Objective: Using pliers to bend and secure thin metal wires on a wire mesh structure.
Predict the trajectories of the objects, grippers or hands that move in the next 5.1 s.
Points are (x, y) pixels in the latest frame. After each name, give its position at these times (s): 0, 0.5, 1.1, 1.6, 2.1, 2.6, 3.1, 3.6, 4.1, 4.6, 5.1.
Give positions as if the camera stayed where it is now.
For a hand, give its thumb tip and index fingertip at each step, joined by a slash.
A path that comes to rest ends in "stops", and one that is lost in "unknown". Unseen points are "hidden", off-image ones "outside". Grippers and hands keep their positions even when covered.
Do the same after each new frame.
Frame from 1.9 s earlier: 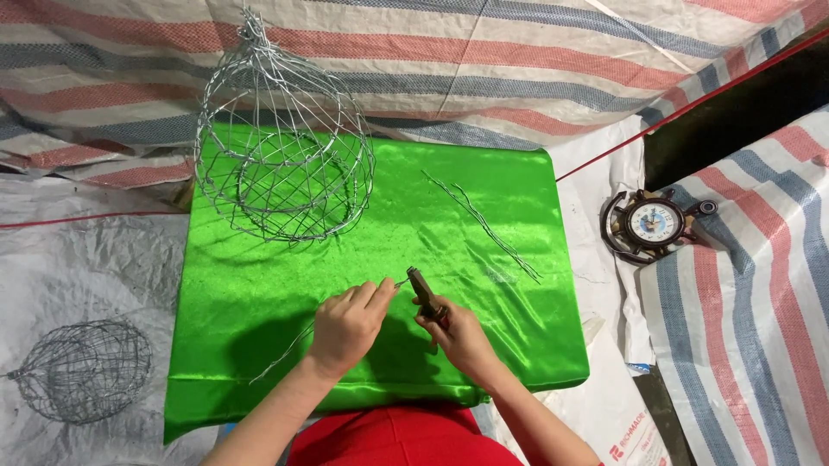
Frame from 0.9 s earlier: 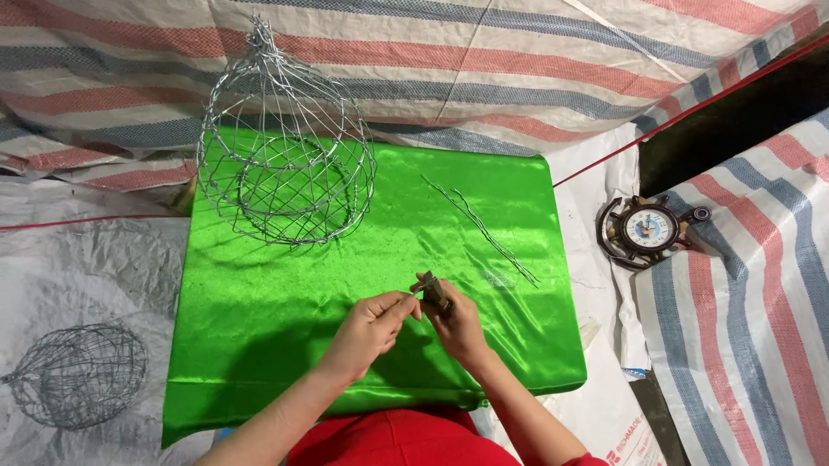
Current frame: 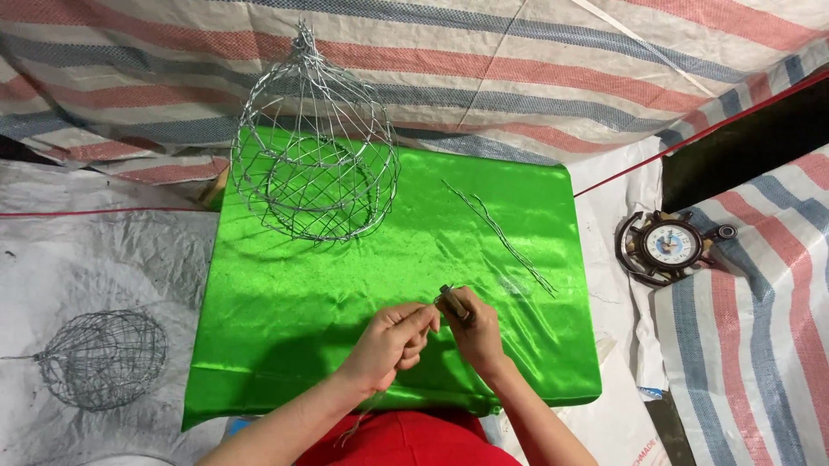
red-handled pliers: (456, 306) (447, 299) (438, 299) (455, 304) (455, 295) (447, 299) (456, 302) (469, 288) (458, 291) (455, 293) (443, 297)
twisted thin metal wire: (400, 349) (376, 308) (351, 307) (401, 348) (383, 304) (387, 313) (396, 343) (387, 323) (383, 320) (378, 309) (377, 314)
left hand: (429, 311)/(432, 333) (408, 295)/(414, 304) (392, 285)/(397, 277) (428, 307)/(434, 325) (408, 288)/(416, 306) (413, 297)/(422, 317) (420, 304)/(425, 320) (415, 298)/(419, 315) (413, 299)/(415, 317) (404, 294)/(417, 304) (406, 295)/(418, 302)
right hand: (442, 312)/(442, 299) (441, 327)/(439, 297) (435, 325)/(430, 306) (436, 304)/(439, 297) (442, 315)/(444, 301) (435, 312)/(439, 292) (446, 315)/(445, 287) (450, 300)/(460, 292) (450, 304)/(453, 289) (442, 315)/(443, 293) (438, 318)/(442, 299)

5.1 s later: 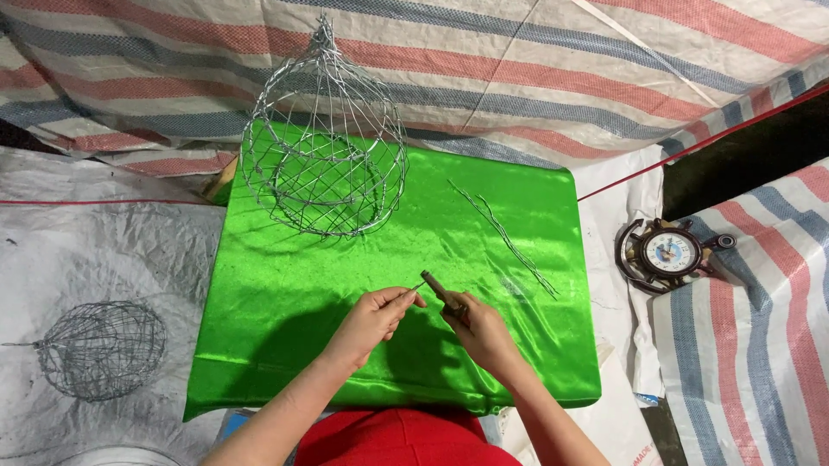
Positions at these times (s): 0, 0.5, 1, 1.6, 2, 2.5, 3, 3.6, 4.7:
red-handled pliers: (447, 298) (457, 293) (448, 294) (448, 294) (459, 304) (483, 301) (443, 317) (447, 305) (452, 295)
twisted thin metal wire: (381, 313) (379, 313) (390, 320) (395, 323) (375, 315) (359, 305) (359, 302) (380, 306) (385, 319)
left hand: (411, 295)/(422, 302) (410, 294)/(419, 284) (426, 305)/(432, 297) (432, 310)/(436, 302) (411, 301)/(418, 296) (394, 285)/(404, 285) (393, 282)/(400, 278) (403, 292)/(416, 300) (407, 288)/(420, 295)
right hand: (441, 319)/(446, 300) (459, 311)/(469, 281) (447, 296)/(451, 270) (444, 299)/(442, 292) (454, 332)/(476, 283) (483, 336)/(468, 329) (444, 352)/(433, 336) (451, 331)/(446, 300) (448, 314)/(445, 283)

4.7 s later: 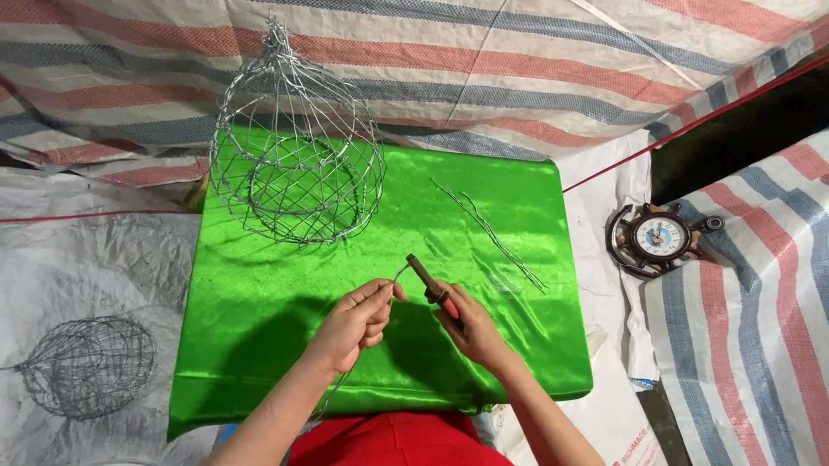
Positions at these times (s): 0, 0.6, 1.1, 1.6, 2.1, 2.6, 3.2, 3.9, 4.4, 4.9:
twisted thin metal wire: (369, 321) (368, 320) (371, 324) (372, 312) (370, 315) (384, 344) (357, 305) (357, 307) (401, 350) (375, 309)
left hand: (389, 289)/(403, 295) (387, 292)/(398, 302) (391, 291)/(403, 299) (393, 293)/(404, 303) (391, 293)/(403, 303) (399, 305)/(406, 318) (383, 284)/(389, 282) (386, 286)/(391, 285) (409, 293)/(418, 303) (393, 293)/(406, 294)
right hand: (433, 312)/(429, 281) (449, 309)/(439, 278) (451, 317)/(445, 279) (445, 318)/(439, 280) (443, 322)/(437, 284) (456, 321)/(440, 288) (431, 322)/(426, 292) (435, 326)/(428, 295) (433, 312)/(428, 304) (443, 304)/(436, 273)

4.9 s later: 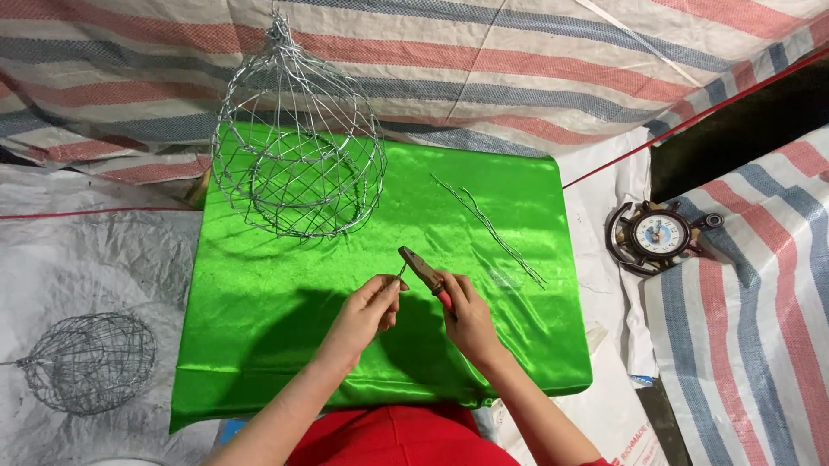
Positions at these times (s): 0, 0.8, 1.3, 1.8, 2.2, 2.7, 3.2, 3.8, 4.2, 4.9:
red-handled pliers: (434, 281) (435, 280) (429, 285) (461, 303) (465, 299) (458, 288) (445, 296) (451, 291) (427, 304) (429, 300)
twisted thin metal wire: (377, 306) (354, 307) (336, 308) (377, 351) (383, 331) (374, 289) (375, 312) (369, 311) (349, 297) (321, 294)
left hand: (395, 289)/(408, 291) (362, 307)/(361, 290) (345, 303)/(347, 288) (381, 348)/(392, 369) (384, 327)/(390, 348) (386, 293)/(390, 282) (397, 304)/(391, 325) (395, 296)/(380, 318) (364, 296)/(364, 315) (357, 286)/(361, 272)
right hand: (444, 301)/(438, 270) (433, 308)/(431, 291) (437, 315)/(434, 280) (459, 320)/(449, 288) (459, 309)/(453, 287) (452, 307)/(451, 284) (446, 314)/(440, 287) (438, 299)/(433, 284) (431, 336)/(421, 291) (431, 337)/(426, 325)

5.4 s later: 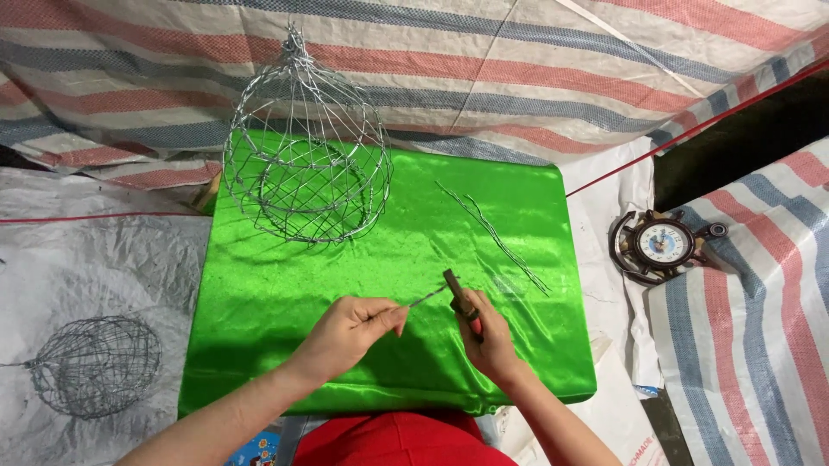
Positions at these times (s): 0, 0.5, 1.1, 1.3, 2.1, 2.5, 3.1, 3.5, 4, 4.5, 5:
red-handled pliers: (462, 302) (513, 300) (447, 297) (439, 300) (464, 316) (437, 313) (441, 305) (463, 300) (472, 309) (476, 297) (493, 317)
twisted thin metal wire: (381, 316) (439, 355) (372, 283) (371, 284) (415, 337) (367, 300) (345, 296) (381, 312) (394, 321) (391, 306) (417, 346)
left hand: (404, 313)/(398, 343) (469, 332)/(446, 348) (402, 276)/(397, 278) (402, 275)/(397, 269) (438, 321)/(431, 344) (391, 297)/(392, 297) (378, 291)/(381, 283) (414, 309)/(419, 324) (428, 319)/(425, 336) (405, 303)/(403, 301) (425, 353)/(433, 372)
right hand: (458, 317)/(459, 290) (489, 279)/(487, 275) (446, 331)/(435, 308) (440, 337)/(433, 313) (454, 320)/(447, 304) (444, 352)/(430, 326) (442, 341)/(436, 328) (462, 323)/(464, 287) (473, 322)/(473, 289) (469, 316)/(470, 288) (478, 323)/(484, 295)

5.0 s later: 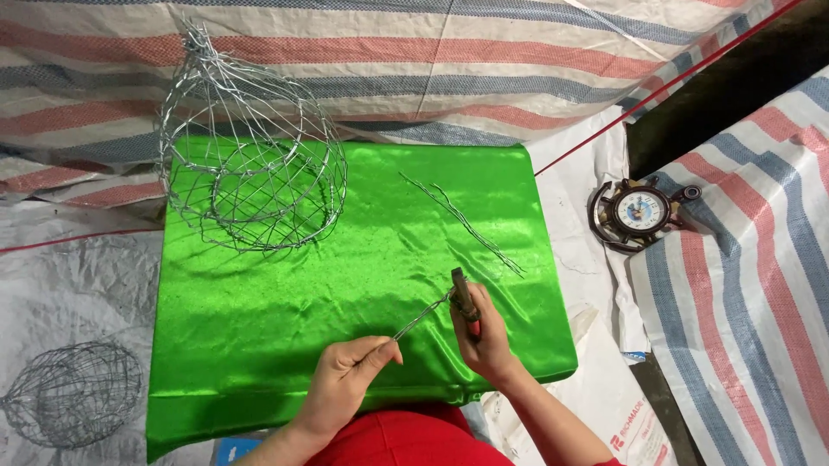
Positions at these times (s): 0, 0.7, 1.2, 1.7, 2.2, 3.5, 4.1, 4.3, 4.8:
red-handled pliers: (466, 304) (447, 282) (436, 289) (447, 272) (438, 288) (444, 301) stops
twisted thin metal wire: (389, 343) (367, 302) (377, 306) (348, 279) (369, 273) (396, 287) (404, 293) (406, 298) (409, 306)
left hand: (395, 350)/(405, 369) (383, 304)/(386, 301) (399, 294)/(412, 295) (349, 242)/(364, 243) (365, 233)/(380, 236) (388, 244)/(404, 251) (395, 246)/(408, 255) (397, 256)/(410, 263) (410, 263)/(425, 279)
right hand: (452, 312)/(454, 284) (445, 301)/(446, 272) (440, 313)/(439, 276) (450, 302)/(458, 266) (441, 305)/(444, 275) (410, 340)/(399, 336) (417, 316)/(409, 333) (420, 323)/(415, 339) (411, 326)/(402, 334)

